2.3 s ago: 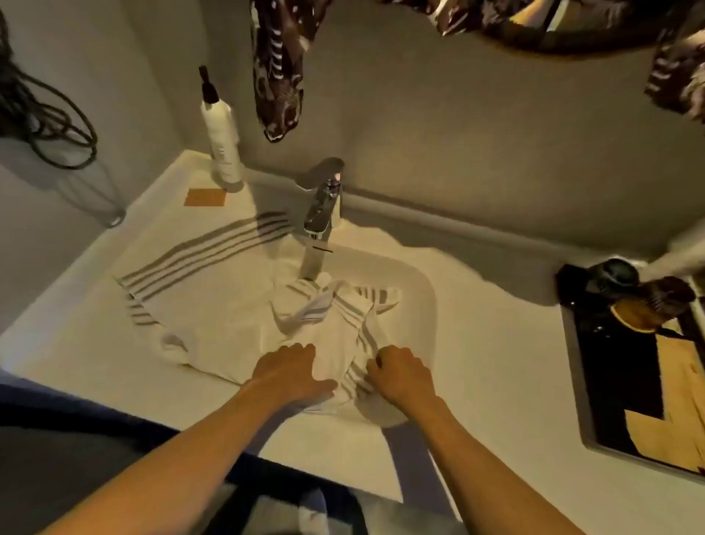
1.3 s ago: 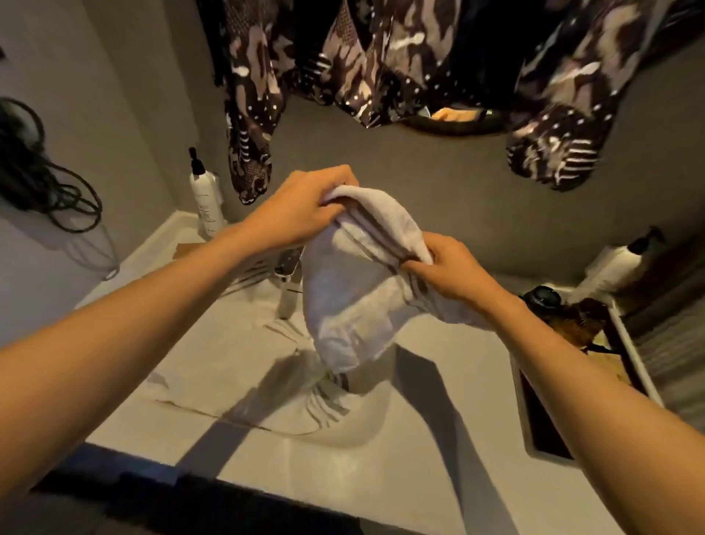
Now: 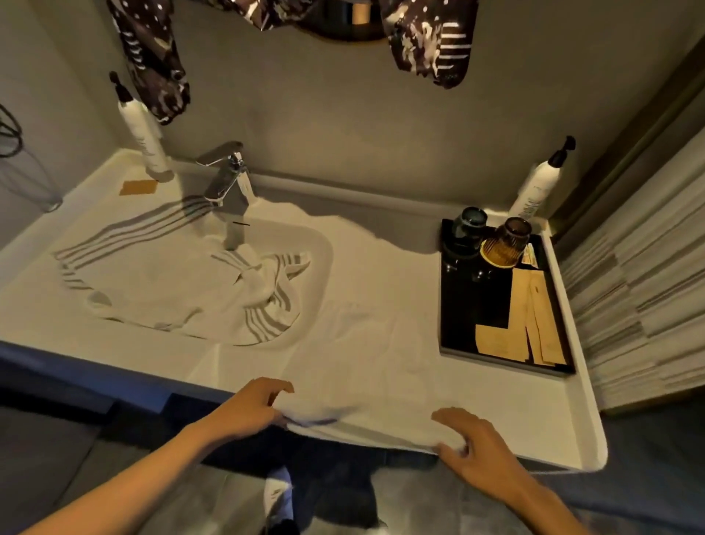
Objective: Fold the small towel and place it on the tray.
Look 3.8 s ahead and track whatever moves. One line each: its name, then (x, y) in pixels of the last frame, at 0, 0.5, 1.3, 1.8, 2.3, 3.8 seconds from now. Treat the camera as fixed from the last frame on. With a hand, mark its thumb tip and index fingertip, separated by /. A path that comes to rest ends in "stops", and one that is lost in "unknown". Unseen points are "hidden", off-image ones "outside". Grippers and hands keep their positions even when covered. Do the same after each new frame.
small white towel with grey stripes: (361, 381) (364, 348) (365, 350) (354, 345) (361, 351) (341, 382)
left hand: (288, 421)/(294, 406) (309, 316)/(305, 315) (344, 306)/(345, 325) (299, 319)/(302, 304) (312, 339)/(303, 333) (261, 397)/(265, 402)
right hand: (436, 452)/(428, 424) (425, 314)/(436, 312) (379, 370)/(379, 355) (381, 374)/(380, 355) (380, 364)/(384, 343) (352, 326)/(364, 335)

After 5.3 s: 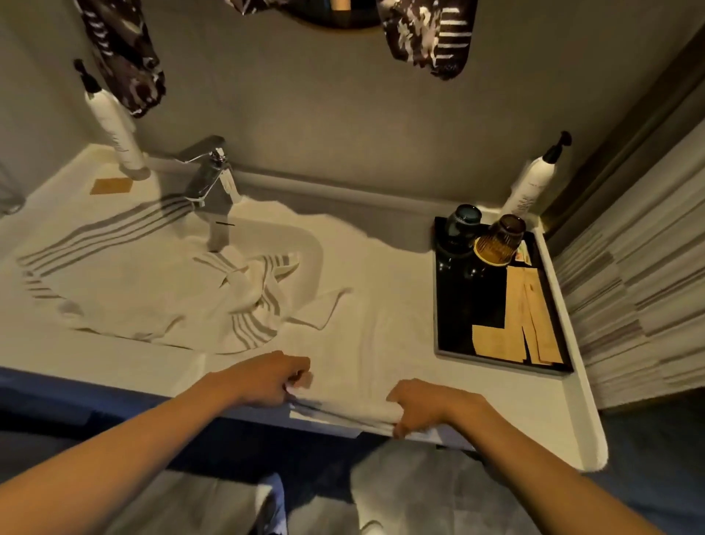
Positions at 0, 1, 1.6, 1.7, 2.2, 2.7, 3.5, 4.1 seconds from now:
small white towel with grey stripes: (358, 353) (356, 342) (353, 333) (354, 326) (358, 334) (358, 315) (337, 362) (377, 395)
left hand: (280, 394)/(292, 388) (320, 332)/(309, 318) (298, 330)/(295, 314) (293, 316)/(290, 306) (313, 338)/(295, 323) (302, 275)/(288, 269) (285, 342)/(279, 342) (325, 379)/(326, 348)
right hand: (391, 435)/(391, 414) (411, 328)/(414, 323) (405, 308)/(410, 305) (404, 302)/(408, 299) (413, 314)/(415, 310) (423, 293)/(421, 277) (409, 368)/(411, 344) (440, 389)/(448, 400)

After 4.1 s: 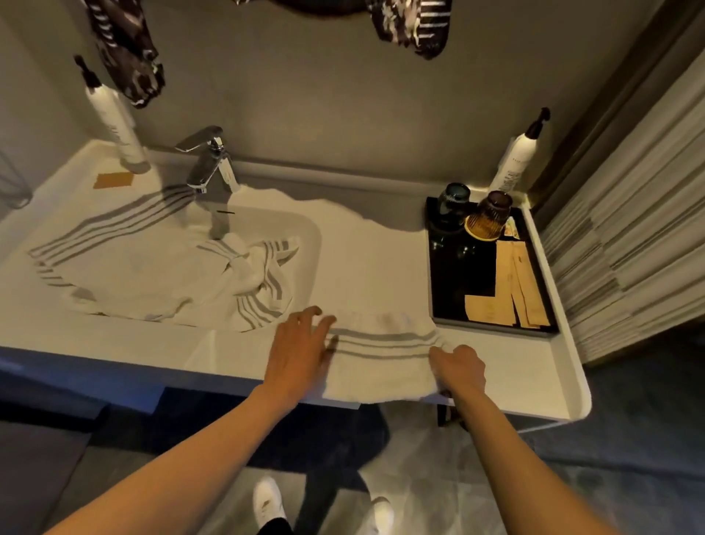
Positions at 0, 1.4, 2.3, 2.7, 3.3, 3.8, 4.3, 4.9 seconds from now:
small white towel with grey stripes: (377, 359) (345, 351) (362, 344) (365, 343) (353, 320) (411, 307) (464, 273) (464, 247)
left hand: (328, 346)/(328, 318) (324, 395)/(330, 350) (334, 317)/(318, 330) (348, 333)/(344, 332) (324, 317)/(297, 326) (407, 291)/(410, 286) (469, 248)/(476, 230) (461, 245)/(459, 227)
right hand: (435, 351)/(443, 361) (346, 349)/(355, 318) (387, 338)/(392, 358) (383, 346)/(381, 322) (366, 311)/(370, 299) (456, 317)/(445, 304) (500, 232)/(477, 247) (491, 237)/(500, 221)

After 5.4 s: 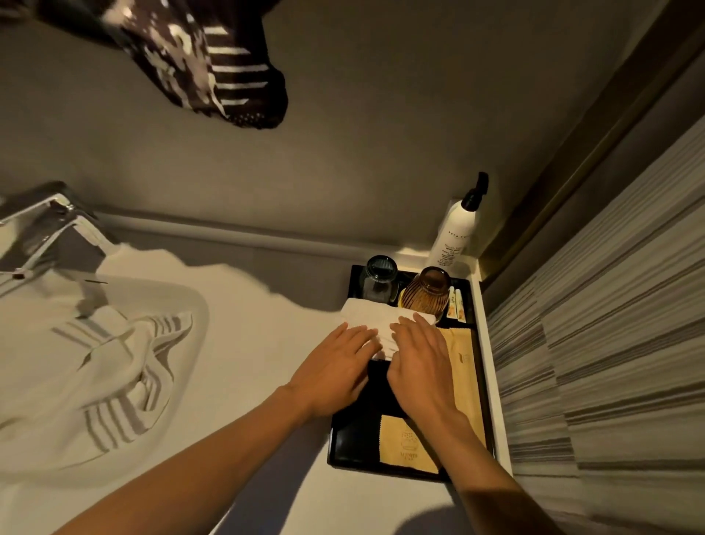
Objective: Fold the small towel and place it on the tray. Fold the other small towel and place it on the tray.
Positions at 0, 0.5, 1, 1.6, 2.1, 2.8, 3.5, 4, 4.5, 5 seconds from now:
small white towel with grey stripes: (88, 342) (88, 342) (82, 353) outside (158, 280) (177, 504) (201, 477) (216, 456) (216, 469) (220, 506)
left hand: (366, 371)/(380, 341) (110, 412)/(118, 407) (71, 372)/(61, 355) outside (30, 240)/(34, 236) outside (95, 433)/(105, 423) (176, 428)/(190, 394) (159, 460)/(166, 414) (146, 477)/(149, 453)
right hand: (398, 356)/(394, 327) (165, 373)/(157, 377) (111, 380)/(116, 377) outside (254, 255)/(241, 244) outside (289, 448)/(298, 451) (233, 450)/(249, 417) (240, 470)/(270, 426) (269, 522)/(301, 473)

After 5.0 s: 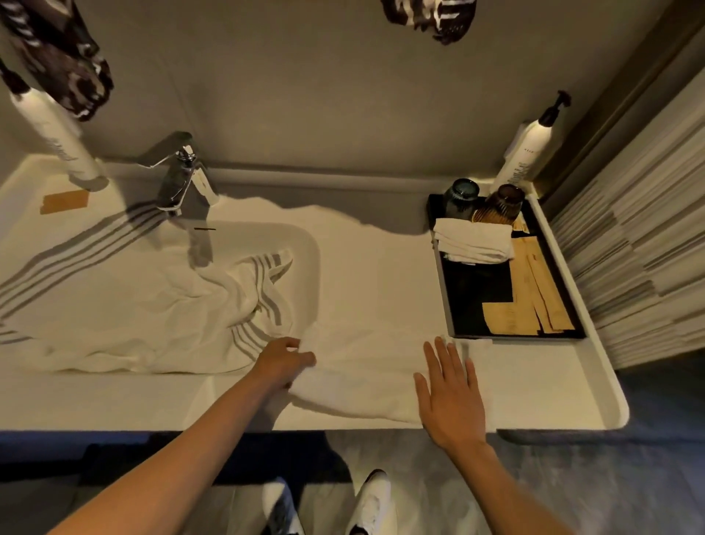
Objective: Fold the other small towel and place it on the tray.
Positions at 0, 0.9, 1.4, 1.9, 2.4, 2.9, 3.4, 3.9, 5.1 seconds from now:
small white towel with grey stripes: (374, 375) (386, 375) (402, 368) (348, 369) (361, 371) (372, 360) (371, 352) (371, 356) (433, 323)
left hand: (315, 359)/(302, 348) (438, 408)/(447, 380) (376, 380)/(380, 373) (312, 359)/(310, 353) (348, 386)/(345, 350) (369, 387)/(372, 366) (354, 366)/(367, 369) (362, 345)/(348, 354) (426, 332)/(414, 319)
right hand: (421, 375)/(431, 346) (469, 379)/(517, 371) (453, 352)/(467, 344) (342, 343)/(342, 376) (359, 372)/(365, 338) (400, 358)/(411, 357) (360, 346)/(366, 343) (369, 371)/(371, 340) (465, 327)/(459, 317)

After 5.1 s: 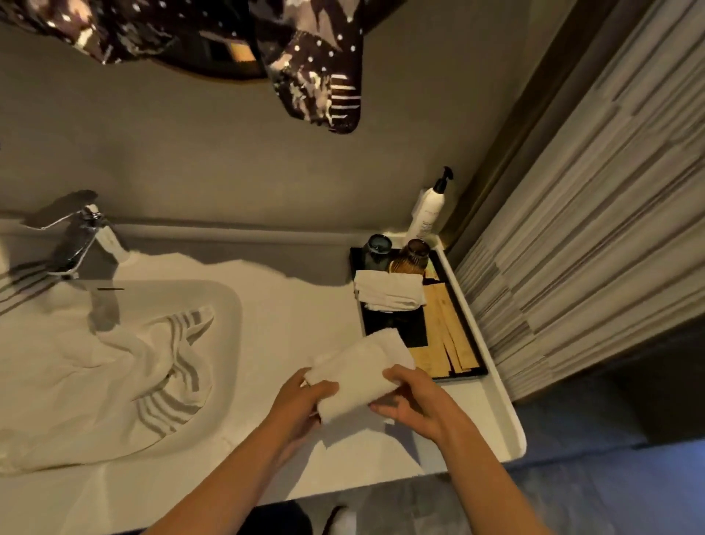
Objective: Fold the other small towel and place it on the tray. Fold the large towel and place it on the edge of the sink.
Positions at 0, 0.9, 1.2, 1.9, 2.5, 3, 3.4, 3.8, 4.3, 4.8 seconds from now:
small white towel with grey stripes: (359, 373) (387, 332) (374, 325) (389, 323) (403, 321) stops
long white towel with grey striped ends: (154, 375) (154, 375) (154, 375) (120, 395) (96, 357) (184, 305) (294, 373) (317, 400) (336, 401) (323, 430)
left hand: (342, 388)/(334, 375) (396, 337)/(394, 317) (391, 325)/(391, 312) (96, 446)/(84, 424) (58, 294)/(58, 296) (33, 246)/(50, 229) (180, 477)/(214, 459) (133, 443)/(141, 436) (127, 484)/(149, 482) outside/(105, 519)
right hand: (380, 379)/(376, 369) (415, 339)/(408, 326) (396, 309)/(389, 306) (142, 378)/(145, 384) (84, 336)/(83, 332) (255, 270)/(199, 231) (404, 455)/(385, 438) (409, 484)/(398, 445) (461, 452)/(446, 419) (442, 478)/(431, 440)

